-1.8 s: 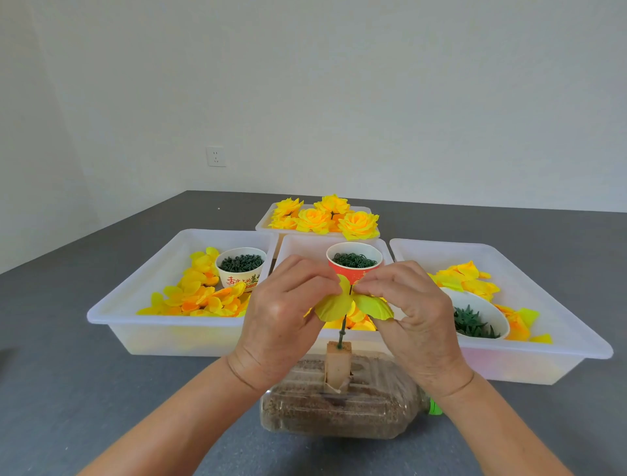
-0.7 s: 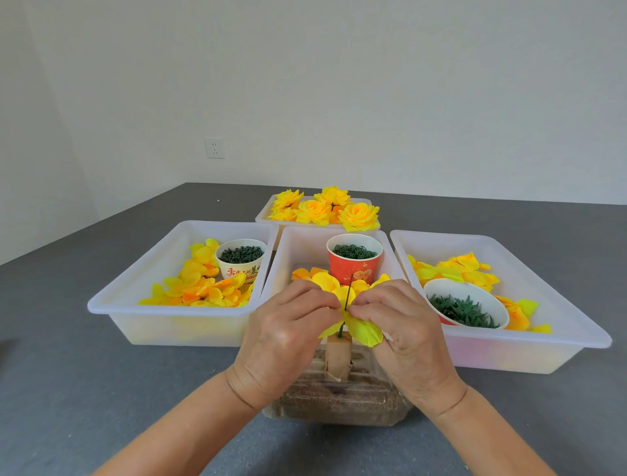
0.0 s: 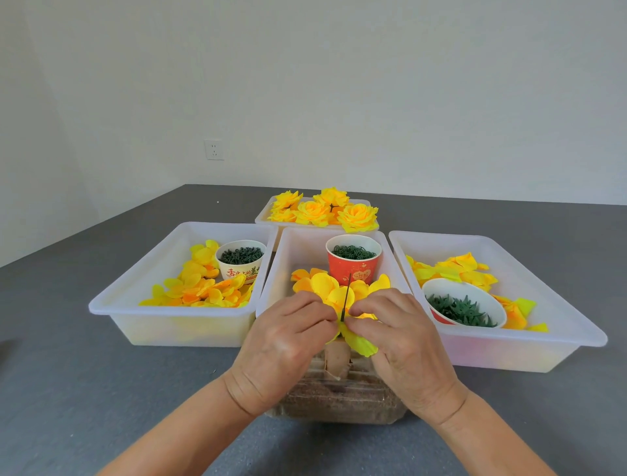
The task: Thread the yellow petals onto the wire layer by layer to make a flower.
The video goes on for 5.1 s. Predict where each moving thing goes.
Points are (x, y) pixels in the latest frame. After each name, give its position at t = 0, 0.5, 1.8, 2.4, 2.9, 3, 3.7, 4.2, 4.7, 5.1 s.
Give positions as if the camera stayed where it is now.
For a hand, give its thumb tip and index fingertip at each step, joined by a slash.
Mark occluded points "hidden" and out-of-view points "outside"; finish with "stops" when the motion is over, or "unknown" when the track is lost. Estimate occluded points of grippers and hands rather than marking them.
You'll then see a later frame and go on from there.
left hand: (333, 311)/(334, 325) (304, 344)/(336, 321) (346, 322)/(345, 320) (346, 323)/(346, 318) (315, 264)/(329, 262) (314, 267)/(326, 266) (313, 270)/(325, 270) (317, 271)/(327, 270) stops
right hand: (371, 325)/(352, 324) (358, 314)/(344, 305) (375, 291)/(379, 289) (355, 241)/(353, 245) (353, 252)/(354, 249) (352, 253)/(351, 249) (356, 245)/(353, 247) (359, 241)/(357, 244) (358, 246)/(351, 244) (355, 240)/(348, 240)

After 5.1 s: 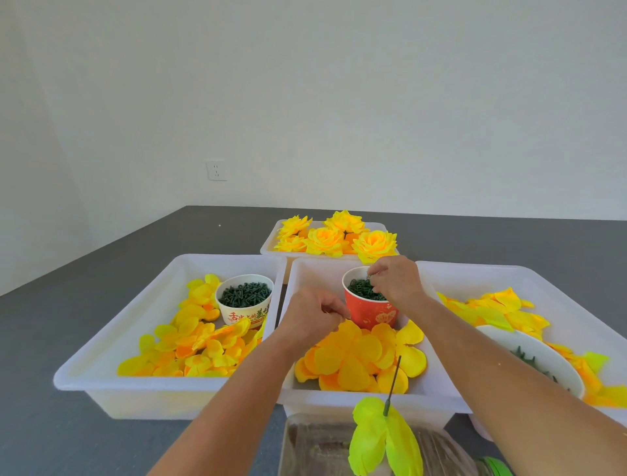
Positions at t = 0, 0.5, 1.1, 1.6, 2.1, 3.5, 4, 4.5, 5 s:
small green plastic flower cup: hidden (360, 283) (398, 283) (423, 348) (398, 360) (393, 379) (387, 400) (388, 406) (390, 409)
left hand: (338, 316)/(350, 314) (362, 282)/(367, 267) (396, 285)/(398, 265) (403, 371)/(406, 359) (411, 374)/(402, 373) (405, 391)/(395, 384) (376, 389)/(392, 388) (385, 409)/(387, 397) (385, 402)/(392, 402)
right hand: (376, 276)/(369, 275) (352, 286)/(360, 280) (413, 297)/(390, 284) (427, 367)/(420, 336) (391, 373)/(398, 352) (382, 395)/(388, 374) (375, 416)/(380, 402) (384, 410)/(379, 408) (381, 411)/(384, 420)

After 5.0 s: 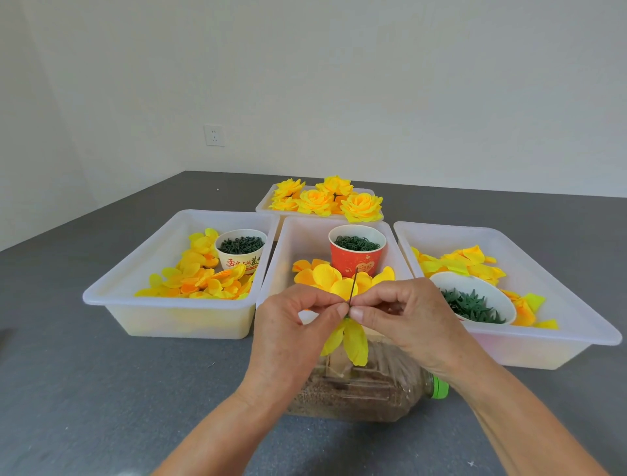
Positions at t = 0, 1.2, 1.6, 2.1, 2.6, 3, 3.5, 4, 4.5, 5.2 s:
small green plastic flower cup: (349, 308) (347, 320) stops
yellow fabric petal layer: hidden hidden hidden hidden hidden hidden hidden (324, 278) (344, 259) (374, 243)
left hand: (347, 306)/(351, 303) (343, 314)/(346, 319) (350, 311)/(350, 311) (348, 316)/(347, 317) (357, 313)/(355, 312) (353, 316)/(350, 316) (343, 309)/(348, 302) (304, 269)/(315, 269) (285, 265)/(299, 251) (324, 295)/(311, 271)
right hand: (344, 313)/(343, 312) (342, 321)/(344, 323) (344, 319)/(346, 316) (341, 320)/(345, 326) (356, 312)/(357, 307) (342, 294)/(341, 275) (356, 291)/(350, 284) (335, 300)/(322, 288) (355, 266)/(367, 260) (384, 252)/(380, 254)

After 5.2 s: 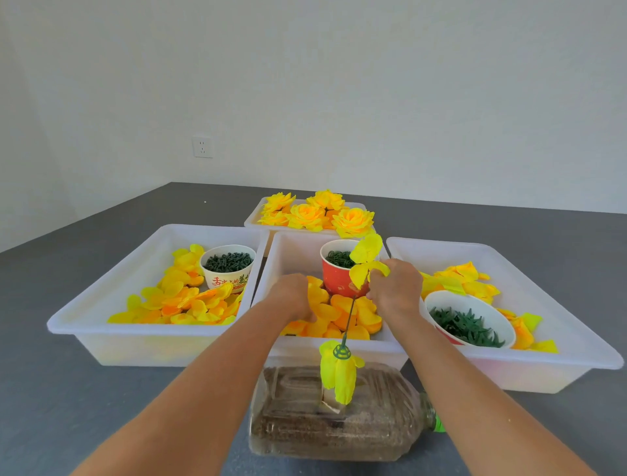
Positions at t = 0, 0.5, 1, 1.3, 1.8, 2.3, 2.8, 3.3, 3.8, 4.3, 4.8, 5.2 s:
yellow fabric petal layer: (367, 260) (371, 257) (368, 257) (367, 258) (339, 287) (344, 286) (345, 287) (324, 292) (342, 277) (335, 267) (342, 271) (336, 270)
yellow fabric petal layer: (315, 296) (316, 295) (323, 290) (319, 283) (314, 284) (314, 285) (315, 285) (316, 292) hidden hidden hidden hidden
left hand: (315, 315)/(302, 290) (307, 293)/(308, 288) (314, 271)/(304, 278) (299, 264)/(304, 271) (299, 255)/(302, 256) (284, 264)/(295, 263) (291, 264)/(297, 261) (305, 278)/(306, 271) (328, 278)/(321, 275) (327, 281)/(324, 275) (336, 288)/(326, 274) (336, 284)/(333, 275)
right hand: (378, 270)/(374, 272) (380, 266)/(379, 269) (377, 263)/(377, 263) (374, 262)/(374, 267) (342, 310)/(350, 316) (353, 301)/(352, 299) (357, 305)/(358, 306) (339, 284)/(332, 278) (341, 283)/(351, 291) (341, 287)/(338, 288) (343, 280)/(362, 295) (341, 284)/(348, 297)

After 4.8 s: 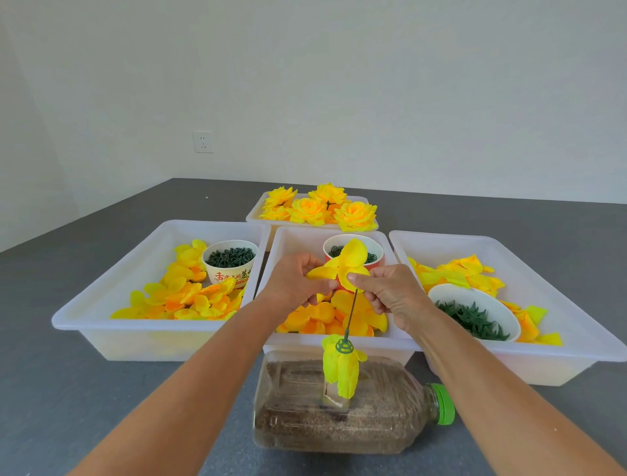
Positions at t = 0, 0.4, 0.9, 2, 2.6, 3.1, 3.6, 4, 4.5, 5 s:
yellow fabric petal layer: (344, 265) (339, 264) (346, 276) (343, 276) (344, 251) (349, 229) (352, 229) (349, 225) (350, 254) (355, 268)
left hand: (338, 282)/(328, 268) (338, 278)/(335, 269) (344, 282)/(348, 274) (329, 244)/(343, 263) (329, 242)/(335, 232) (331, 221)/(323, 198) (302, 241)/(327, 185) (336, 231)/(347, 224) (345, 255)/(347, 250) (342, 275)/(345, 261)
right hand: (345, 274)/(364, 289) (343, 278)/(350, 291) (347, 274)/(353, 286) (353, 246)/(355, 266) (354, 249)/(354, 234) (358, 242)/(363, 207) (367, 241)/(368, 221) (369, 221)/(355, 221) (347, 270)/(347, 252) (357, 281)/(348, 267)

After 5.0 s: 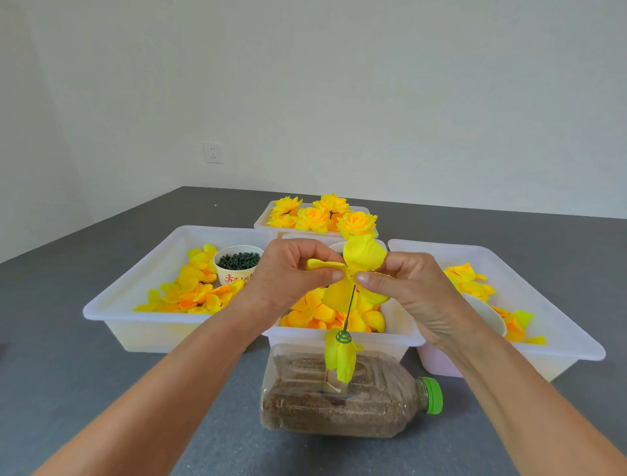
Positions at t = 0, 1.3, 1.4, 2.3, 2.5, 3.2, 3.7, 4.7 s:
yellow fabric petal layer: (354, 268) (357, 279) (356, 287) (352, 324) (344, 328) (343, 336) (342, 341) (341, 343)
left hand: (342, 274)/(345, 262) (345, 288)/(345, 279) (345, 292)/(346, 284) (326, 274)/(322, 292) (337, 308)/(327, 292) (339, 331)/(340, 307) (336, 336)/(339, 318) (322, 353)/(336, 319)
right hand: (355, 279)/(347, 266) (353, 292)/(354, 271) (352, 295)/(348, 278) (363, 320)/(352, 312) (363, 314)/(349, 313) (358, 325)/(348, 328) (360, 332)/(348, 333) (333, 334)/(341, 331)

